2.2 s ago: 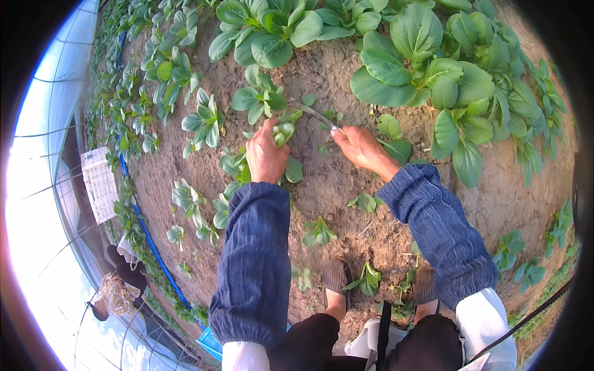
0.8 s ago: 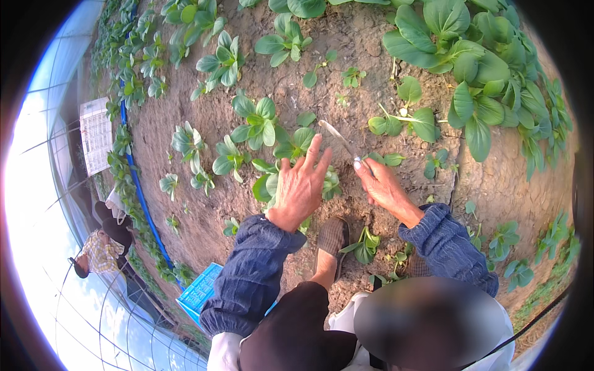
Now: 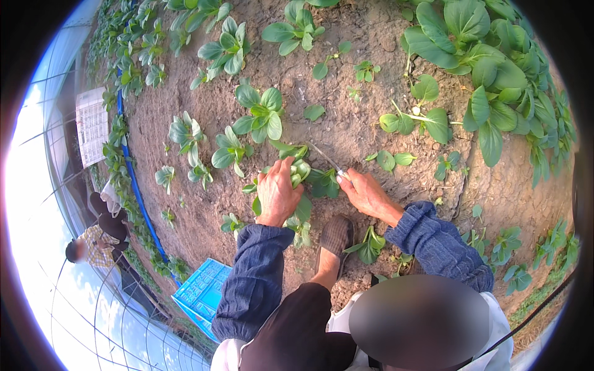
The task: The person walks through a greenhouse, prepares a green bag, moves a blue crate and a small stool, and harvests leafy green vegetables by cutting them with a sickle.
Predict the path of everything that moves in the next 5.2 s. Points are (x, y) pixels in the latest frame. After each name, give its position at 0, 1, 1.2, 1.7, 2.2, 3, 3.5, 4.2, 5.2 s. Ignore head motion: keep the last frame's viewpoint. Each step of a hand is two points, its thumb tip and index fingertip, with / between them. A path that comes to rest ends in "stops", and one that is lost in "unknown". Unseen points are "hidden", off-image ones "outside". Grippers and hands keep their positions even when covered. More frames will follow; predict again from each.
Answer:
sickle with blue handle: (332, 163) (333, 136) (334, 119) (301, 128) (296, 126) (301, 126) (299, 125) (289, 131) (299, 139)
bunch of bok choy: (294, 181) (334, 211) (315, 184) (265, 143) (265, 143) (268, 150) (269, 149) (273, 197) (277, 213)
left hand: (296, 185)/(292, 159) (333, 221)/(329, 165) (311, 193)/(312, 162) (265, 150)/(261, 130) (267, 154)/(262, 131) (269, 161)/(265, 138) (269, 158)/(266, 137) (268, 202)/(271, 172) (271, 216)/(273, 186)
right hand: (340, 179)/(349, 181) (336, 175)/(341, 172) (332, 153)/(336, 157) (306, 139)/(318, 146) (303, 138)/(314, 143) (313, 138)/(324, 142) (309, 137)/(321, 144) (304, 156)/(303, 146) (311, 172)/(306, 158)

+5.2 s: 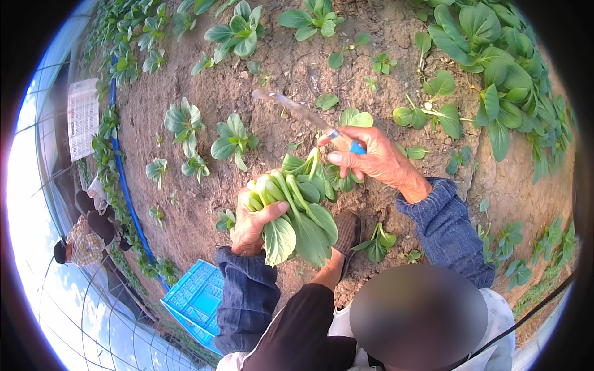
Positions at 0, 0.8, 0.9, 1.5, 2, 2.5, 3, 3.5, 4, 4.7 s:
sickle with blue handle: (319, 123) (298, 135) (287, 141) (270, 150) (279, 161) (263, 132) (262, 81) hidden hidden (82, 222)
bunch of bok choy: (291, 204) (261, 169) (254, 168) (247, 174) (248, 179) (259, 214) (248, 279) outside outside (174, 280)
left hand: (286, 206)/(286, 175) (259, 174)/(255, 138) (254, 177)/(245, 140) (251, 180)/(239, 156) (252, 185)/(244, 164) (261, 215)/(253, 185) (250, 281)/(226, 245) unknown
right hand: (332, 158)/(323, 145) (299, 153)/(309, 158) (290, 154)/(300, 159) (278, 159)/(289, 164) (286, 168)/(302, 180) (275, 166)/(280, 160) (286, 176)/(321, 145) unknown

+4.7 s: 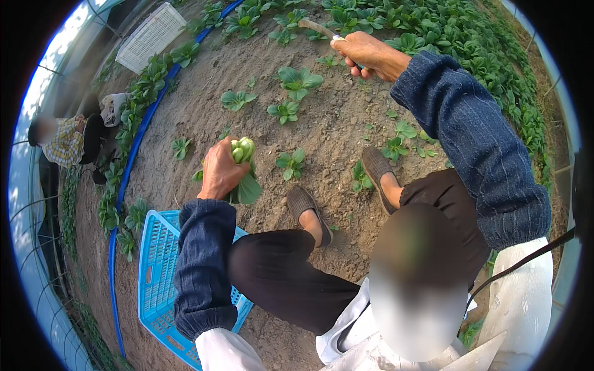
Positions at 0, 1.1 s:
sickle with blue handle: (329, 34) (325, 110)
bunch of bok choy: (242, 163) (274, 113)
left hand: (246, 163)/(239, 142) (295, 116)/(304, 98)
right hand: (334, 43)/(342, 55) (327, 114)/(333, 120)

